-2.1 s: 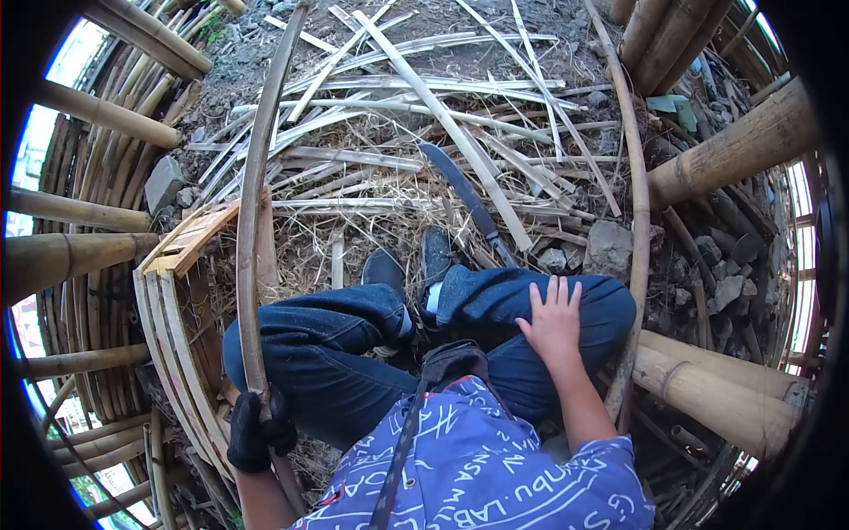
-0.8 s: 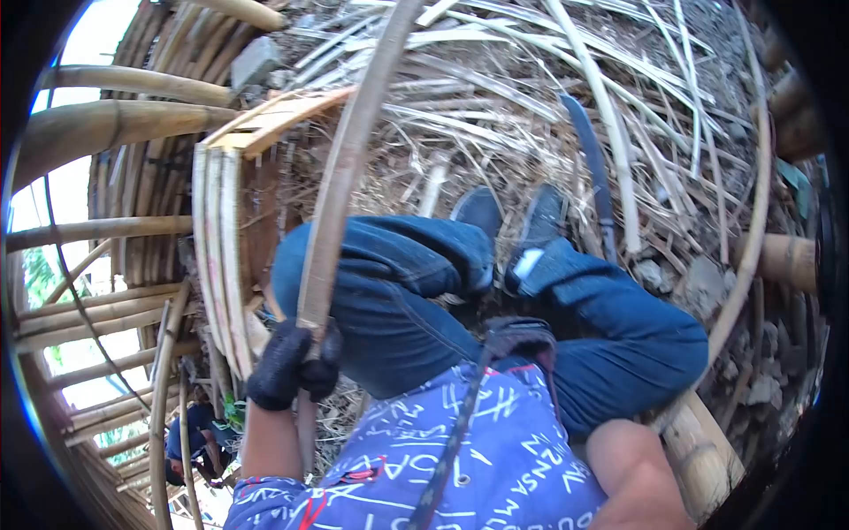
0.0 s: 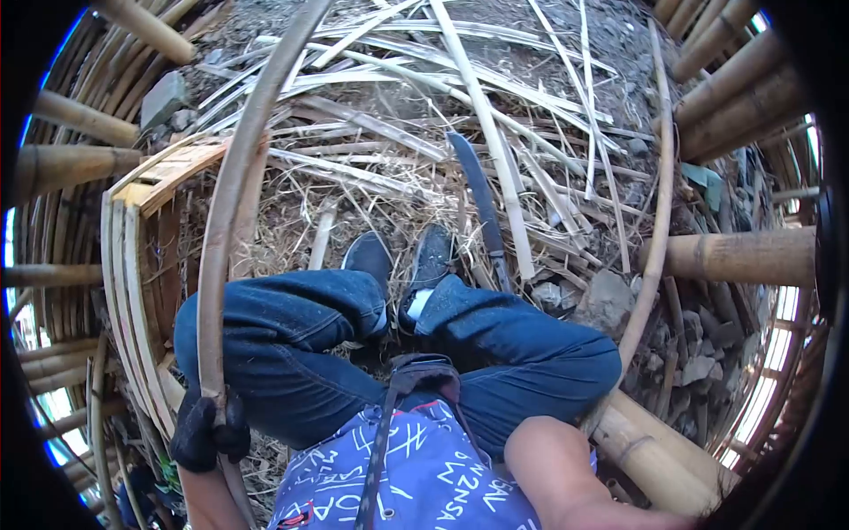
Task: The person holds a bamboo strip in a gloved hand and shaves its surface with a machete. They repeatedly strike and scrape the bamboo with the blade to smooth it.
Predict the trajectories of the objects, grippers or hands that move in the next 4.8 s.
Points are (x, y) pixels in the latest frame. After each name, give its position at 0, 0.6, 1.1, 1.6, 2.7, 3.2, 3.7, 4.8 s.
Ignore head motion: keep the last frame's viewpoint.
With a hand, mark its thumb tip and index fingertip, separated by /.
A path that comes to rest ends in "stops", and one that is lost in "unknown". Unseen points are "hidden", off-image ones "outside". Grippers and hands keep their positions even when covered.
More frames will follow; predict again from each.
long flat bamboo strip: (222, 219) (234, 195) (246, 181) (271, 108) (286, 183) (452, 266) (408, 224) (447, 235)
machete with dark blade: (484, 205) (483, 202) (483, 201) (483, 204) (252, 178) (566, 136) (468, 202) (304, 268)
left hand: (201, 395)/(231, 414) (207, 389)/(237, 407) (214, 394)/(241, 408) (222, 370)/(238, 378) (229, 403)/(257, 424) (342, 453)/(337, 446) (332, 436)/(323, 437) (348, 420)/(348, 432)
right hand: outside (497, 265)/(506, 262) (500, 271)/(508, 261) (499, 261)/(507, 257) (356, 333)/(373, 311) (483, 291)/(489, 293) (472, 323)/(482, 333) (435, 317)/(445, 311)

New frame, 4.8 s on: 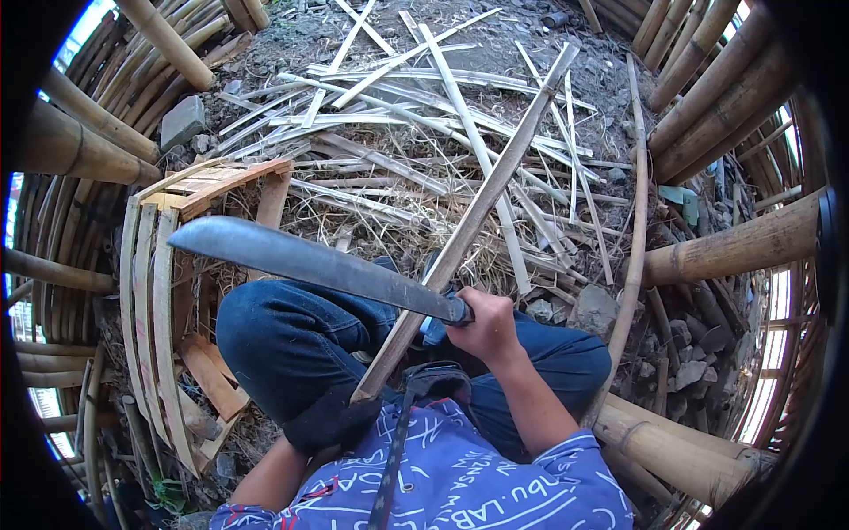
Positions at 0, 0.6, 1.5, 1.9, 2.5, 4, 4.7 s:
long flat bamboo strip: (459, 242) (449, 261) (458, 247) (471, 250) (464, 248) (457, 251) (457, 256)
machete with dark blade: (338, 272) (360, 305) (440, 225) (360, 287) (396, 233) (391, 230) (410, 221)
left hand: (377, 399)/(374, 414) (386, 403)/(381, 407) (381, 377)/(384, 400) (388, 382)/(387, 403) (388, 381)/(388, 399) (387, 385)/(378, 405) (384, 385)/(377, 403)
right hand: (451, 307)/(459, 301) (455, 295)/(470, 288) (459, 333)/(454, 339) (441, 348)/(462, 328) (457, 322)/(475, 308) (455, 324)/(473, 311) (462, 313)/(479, 300)

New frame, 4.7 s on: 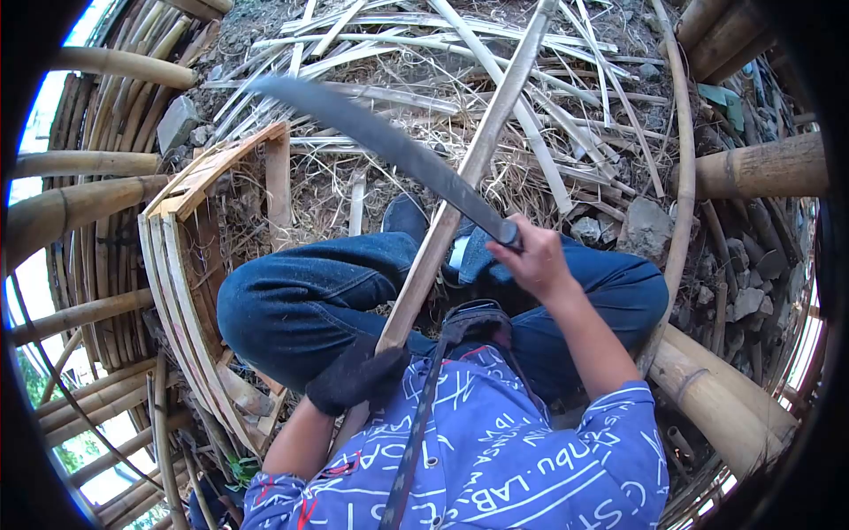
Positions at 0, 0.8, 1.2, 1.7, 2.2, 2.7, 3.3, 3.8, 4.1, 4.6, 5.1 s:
long flat bamboo strip: (466, 183) (462, 179) (466, 173) (480, 181) (475, 182) (469, 179) (453, 170) (447, 177) (452, 174) (476, 174) (468, 180)
machete with dark blade: (402, 152) (374, 153) (379, 146) (369, 145) (361, 181) (358, 181) (387, 154) (421, 131) (429, 124) (396, 145) (359, 214)
left hand: (398, 350)/(396, 369) (394, 343)/(400, 359) (392, 341)/(400, 356) (397, 359)/(400, 363) (398, 359)/(396, 372) (394, 350)/(397, 362) (391, 353)/(392, 366) (390, 348)/(387, 368) (390, 344)/(390, 364) (403, 346)/(418, 351) (411, 348)/(404, 346)
right hand: (484, 251)/(504, 232) (470, 262)/(490, 243) (463, 268)/(482, 247) (478, 270)/(495, 242) (480, 263)/(497, 242) (467, 278)/(485, 259) (472, 260)/(489, 245) (480, 237)/(502, 229) (484, 232)/(501, 228) (458, 272)/(479, 262) (454, 295)/(460, 277)

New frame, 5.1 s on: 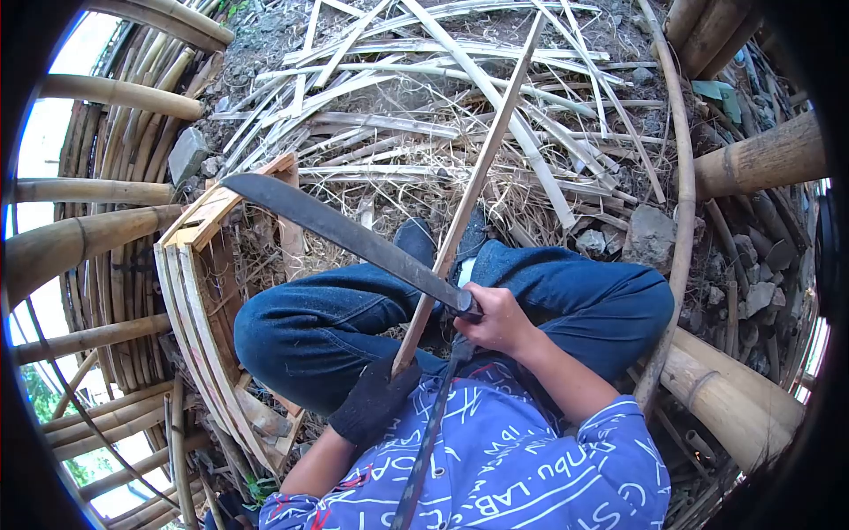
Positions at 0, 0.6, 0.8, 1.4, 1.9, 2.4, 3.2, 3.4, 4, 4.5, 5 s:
long flat bamboo strip: (467, 205) (474, 209) (477, 222) (473, 215) (470, 221) (464, 215) (475, 219) (478, 216) (470, 227) (466, 229) (465, 232)
machete with dark blade: (365, 244) (378, 242) (381, 267) (383, 252) (414, 230) (516, 142) (495, 173) (400, 255) (418, 226) (426, 215) (443, 193)
left hand: (419, 368)/(414, 366) (446, 347)/(436, 331) (450, 354)/(436, 337) (450, 353)/(432, 342) (448, 356)/(430, 341) (443, 354)/(428, 345) (444, 358)/(431, 352) (450, 353)/(435, 352) (446, 357)/(430, 357) (444, 360)/(428, 349) (443, 362)/(428, 349)
right hand: (459, 316)/(464, 299) (466, 300)/(476, 297) (480, 289)/(488, 286) (483, 283)/(494, 280) (508, 247)/(516, 239) (547, 217)/(557, 219) (525, 231)/(545, 241) (487, 283)/(513, 276) (495, 269)/(523, 257) (501, 259)/(528, 249) (506, 242)/(533, 238)

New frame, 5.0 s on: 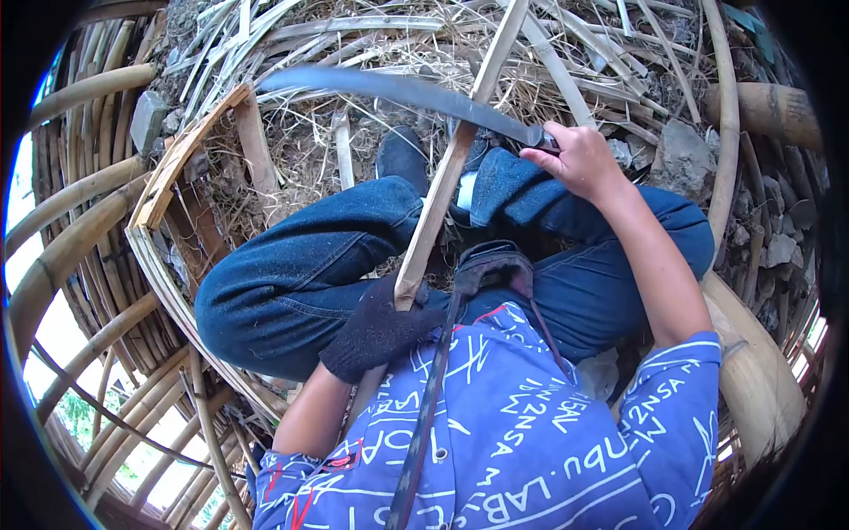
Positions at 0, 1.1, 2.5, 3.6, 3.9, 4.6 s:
long flat bamboo strip: (459, 146) (472, 140) (481, 106) (478, 193) (467, 190) (456, 190)
machete with dark blade: (424, 95) (470, 69) (461, 58) (535, 15) (520, 25) (480, 53)
left hand: (442, 321)/(422, 302) (443, 317)/(420, 303) (432, 297)/(418, 276) (378, 386)/(381, 360) (378, 386)/(381, 359) (384, 393)/(381, 359)
right hand: (517, 157)/(551, 151) (541, 138)/(571, 151) (554, 124)/(564, 119) (577, 104)/(582, 106) (565, 114)/(571, 114) (556, 133)/(563, 134)

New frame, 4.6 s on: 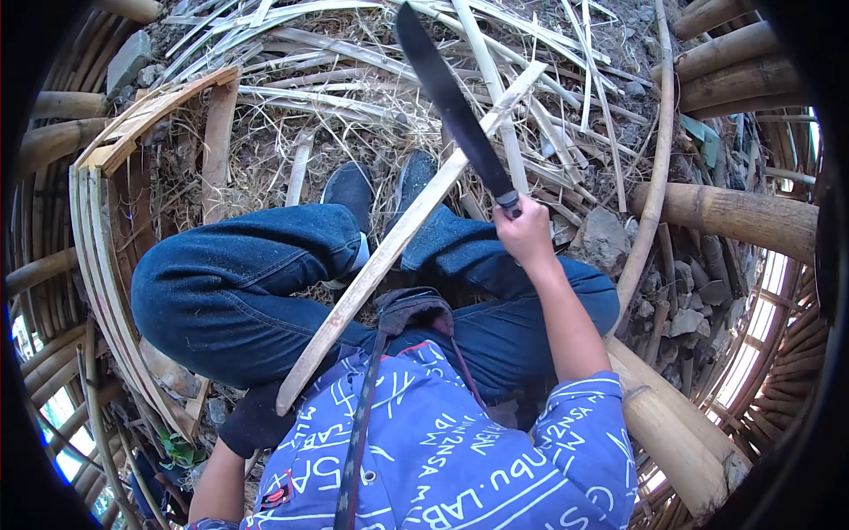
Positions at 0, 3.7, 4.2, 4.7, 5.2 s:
machete with dark blade: (460, 119) (514, 134) (506, 141) (501, 145) (466, 156)
right hand: (502, 201)/(506, 203) (528, 224)/(534, 231) (535, 226)/(540, 232) (537, 239)/(541, 242) (521, 254)/(525, 255)

